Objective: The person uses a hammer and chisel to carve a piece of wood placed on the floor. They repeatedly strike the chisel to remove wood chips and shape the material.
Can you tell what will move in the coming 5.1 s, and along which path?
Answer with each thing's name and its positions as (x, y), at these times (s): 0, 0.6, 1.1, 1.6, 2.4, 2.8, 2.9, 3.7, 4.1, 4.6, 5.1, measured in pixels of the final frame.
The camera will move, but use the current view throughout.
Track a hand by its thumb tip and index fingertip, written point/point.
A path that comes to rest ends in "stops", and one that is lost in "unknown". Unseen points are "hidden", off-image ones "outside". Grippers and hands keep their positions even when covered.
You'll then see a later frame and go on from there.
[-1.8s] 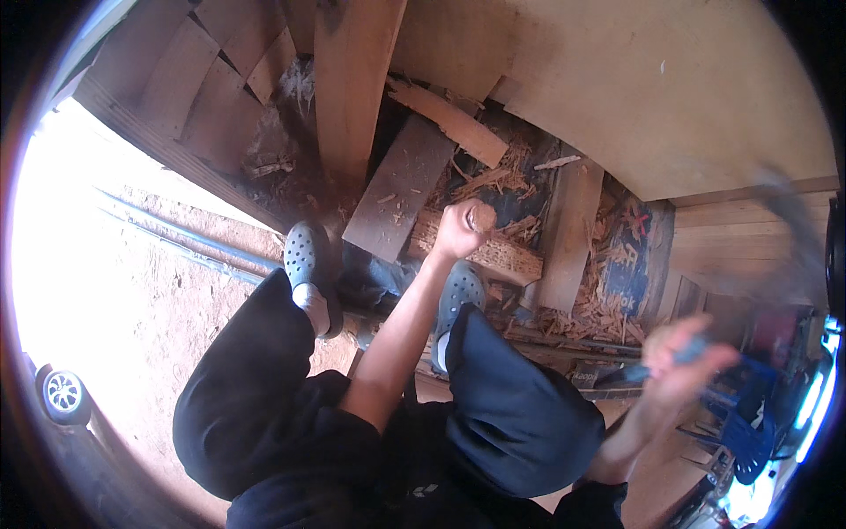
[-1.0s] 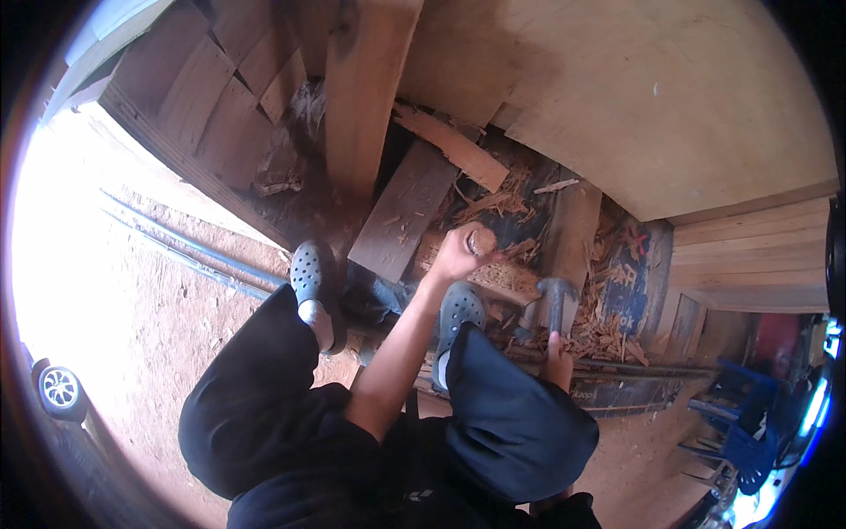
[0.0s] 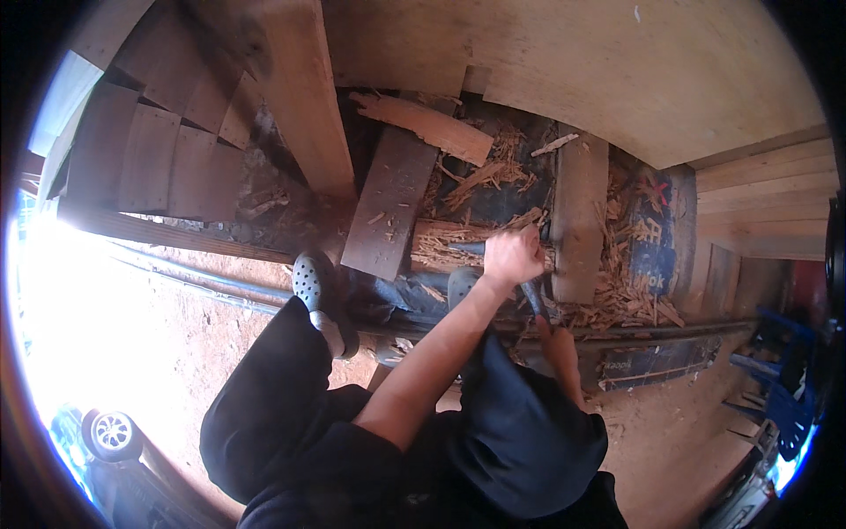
claw hammer: (535, 302) (543, 278) (540, 266) (536, 265) (537, 269) (538, 269) (538, 269) (539, 271) (537, 269) (536, 269) (594, 271)
chisel: (494, 250) (483, 235) (471, 233) (482, 234) (413, 232) (419, 225) (418, 221) (413, 248) (417, 229) (440, 221) (456, 225)
left hand: (537, 246)/(532, 243) (508, 239)/(501, 231) (495, 246)/(488, 238) (495, 245)/(491, 239) (429, 219)/(420, 215) (437, 213)/(430, 211) (436, 210)/(429, 208) (427, 215)/(420, 211) (435, 214)/(425, 211) (473, 237)/(456, 218) (476, 235)/(467, 223)
right hand: (539, 319)/(547, 337) (552, 297)/(564, 318) (546, 281)/(569, 299) (543, 280)/(567, 295) (543, 281)/(567, 300) (543, 282)/(564, 303) (543, 282)/(565, 302) (543, 283)/(566, 301) (543, 282)/(568, 302) (542, 284)/(569, 301) (599, 327)/(593, 339)

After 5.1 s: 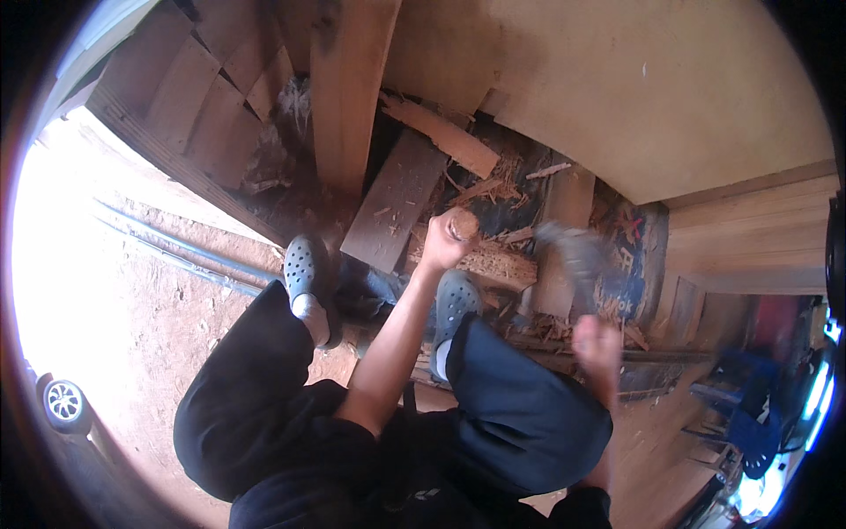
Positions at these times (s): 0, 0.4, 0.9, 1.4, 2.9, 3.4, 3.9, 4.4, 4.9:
claw hammer: (582, 278) (643, 325) (748, 380) (633, 240) (751, 382) (704, 255) (539, 251) (563, 272) (722, 369)
right hand: (586, 324)/(576, 340) (620, 350)/(581, 316) (748, 417)/(712, 355) (635, 300)/(601, 312) (751, 422)/(728, 351) (692, 321)/(643, 320) (545, 294)/(543, 308) (558, 313)/(551, 292) (717, 400)/(684, 339)

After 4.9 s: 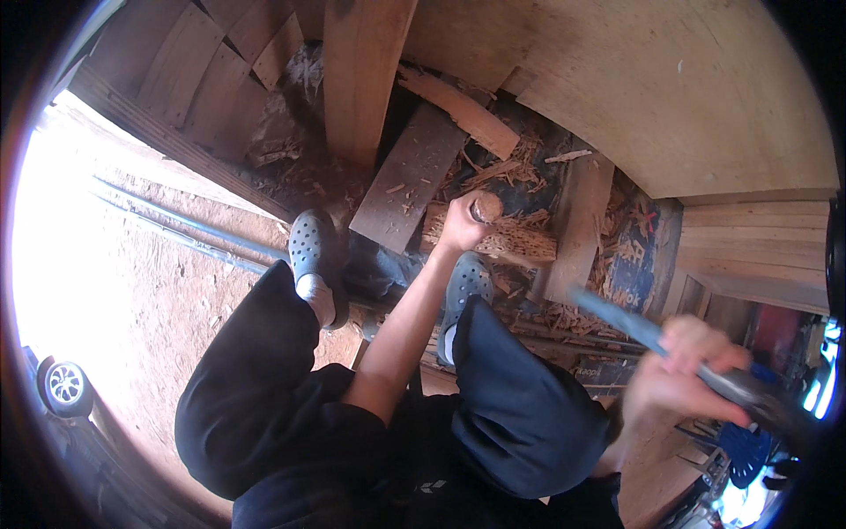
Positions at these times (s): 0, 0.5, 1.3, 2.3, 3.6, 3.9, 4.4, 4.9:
claw hammer: (734, 386) (535, 263) (543, 270) (539, 265) (538, 274) (539, 268) (539, 269) (614, 219)
left hand: (497, 226)/(490, 206) (498, 226)/(490, 206) (498, 215)/(490, 202) (507, 196)/(491, 193) (500, 200)/(491, 190) (507, 205)/(497, 194) (501, 232)/(491, 216) (493, 229)/(488, 213)
right hand: (724, 416)/(702, 352) (542, 295)/(538, 311) (551, 288)/(557, 311) (546, 279)/(558, 300) (542, 286)/(559, 306) (542, 281)/(559, 300) (546, 285)/(561, 307) (629, 269)/(627, 295)

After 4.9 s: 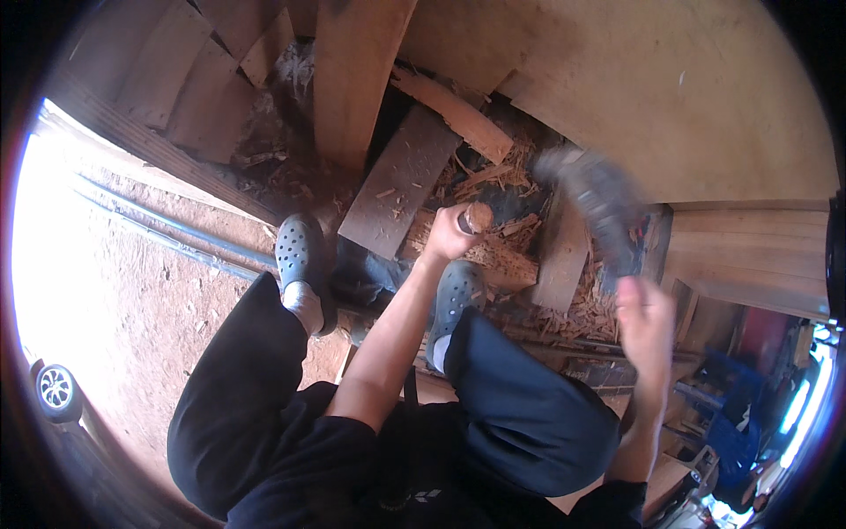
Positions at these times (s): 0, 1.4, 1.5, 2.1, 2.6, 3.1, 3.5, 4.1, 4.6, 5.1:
claw hammer: (611, 231) (552, 230) (547, 239) (589, 262) (643, 232) (758, 221) (572, 284) (573, 255) (727, 331) (587, 302)
chisel: (472, 221) (479, 225) (484, 228) (489, 231) (484, 229) (495, 234) (499, 239) (499, 238) (504, 244) (502, 246)
left hand: (485, 236)/(480, 219) (492, 235)/(490, 220) (492, 234)/(492, 222) (490, 239)/(494, 225) (489, 237)/(491, 226) (491, 245)/(500, 230) (497, 247)/(502, 233) (494, 251)/(503, 239) stops
right hand: (625, 282)/(621, 306) (587, 266)/(592, 280) (581, 265)/(600, 280) (605, 291)/(621, 298) (628, 279)/(610, 303) (713, 291)/(680, 299) (596, 316)/(608, 340) (602, 299)/(597, 316) (658, 339)/(638, 335) (605, 346)/(600, 358)

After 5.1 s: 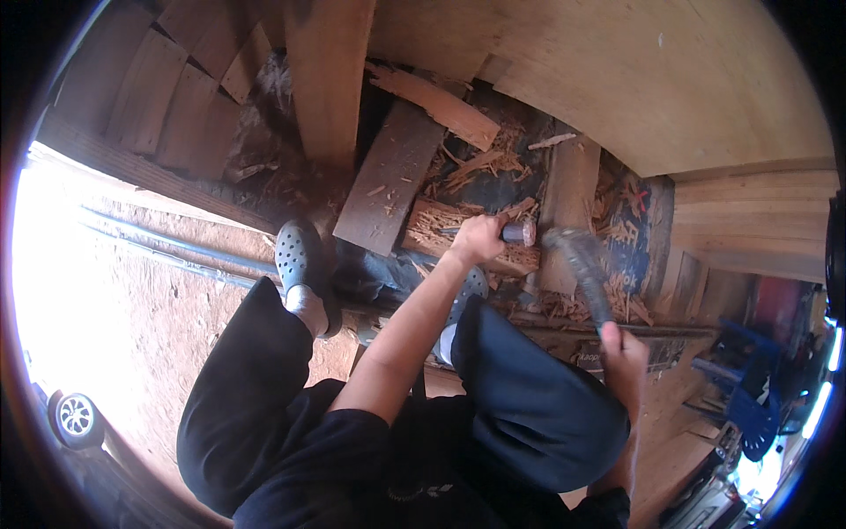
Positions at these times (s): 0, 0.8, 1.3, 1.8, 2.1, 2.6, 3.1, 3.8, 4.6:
claw hammer: (588, 282) (572, 292) hidden hidden hidden hidden (512, 245) (558, 231) (723, 269)
chisel: (500, 233) (499, 244) (499, 231) (418, 198) (413, 202) (438, 206) (452, 213) (454, 205) (459, 206)
left hand: (496, 239)/(501, 229) (507, 268)/(503, 231) (512, 239)/(515, 217) (458, 204)/(442, 196) (448, 213)/(437, 203) (464, 220)/(455, 206) (474, 228)/(469, 209) stops
right hand: (609, 326)/(607, 339) (576, 326)/(568, 346) unknown

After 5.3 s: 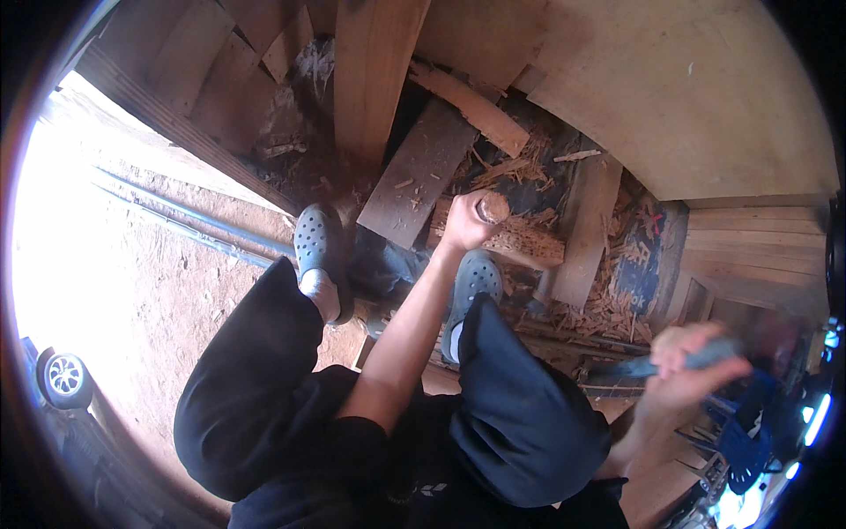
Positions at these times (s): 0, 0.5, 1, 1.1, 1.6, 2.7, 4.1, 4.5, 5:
claw hammer: (740, 341) (621, 250) (540, 254) (567, 250) (571, 253) (551, 283) (557, 265) (672, 271) (591, 313)
chisel: (489, 210) (492, 209) (491, 206) (491, 206) (493, 208) (492, 217) (494, 237) (509, 237) (509, 239)
left hand: (503, 223)/(496, 206) (502, 225)/(498, 207) (504, 222)/(500, 201) (504, 223)/(500, 202) (503, 225)/(502, 202) (512, 233)/(500, 211) (509, 245)/(515, 231) (507, 246)/(514, 228) (528, 257)/(523, 232)
right hand: (734, 373)/(689, 350) (618, 302)/(592, 319) (557, 298)/(556, 289) (568, 303)/(567, 306) (596, 299)/(574, 306) (556, 317)/(553, 341) (583, 293)/(594, 305) (635, 319)/(621, 318) (585, 353)/(581, 372)

